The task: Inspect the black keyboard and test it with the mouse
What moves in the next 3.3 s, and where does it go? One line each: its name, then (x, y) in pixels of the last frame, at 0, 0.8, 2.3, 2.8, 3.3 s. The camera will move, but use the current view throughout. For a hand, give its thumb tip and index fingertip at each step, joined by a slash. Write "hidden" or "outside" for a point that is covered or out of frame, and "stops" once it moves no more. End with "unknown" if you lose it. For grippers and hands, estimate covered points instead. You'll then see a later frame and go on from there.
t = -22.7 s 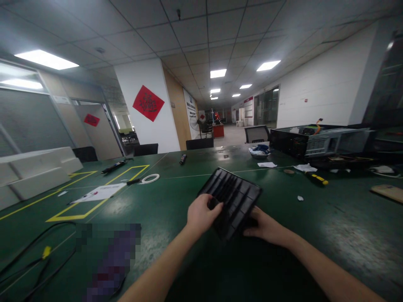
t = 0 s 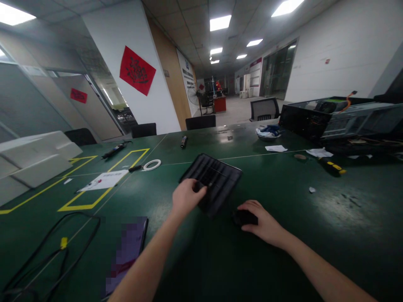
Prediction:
black keyboard: (212, 182) (159, 181) (159, 181) (160, 181) (174, 181)
black computer mouse: (244, 218) (241, 219) (315, 205) (315, 200) (303, 198)
left hand: (203, 188)/(196, 187) (168, 206)/(176, 194) (168, 205)/(172, 206) (157, 180)/(154, 184) (176, 185)/(172, 187)
right hand: (244, 228)/(238, 210) (243, 229)/(237, 212) (322, 192)/(338, 189) (308, 198)/(318, 193) (299, 201)/(302, 191)

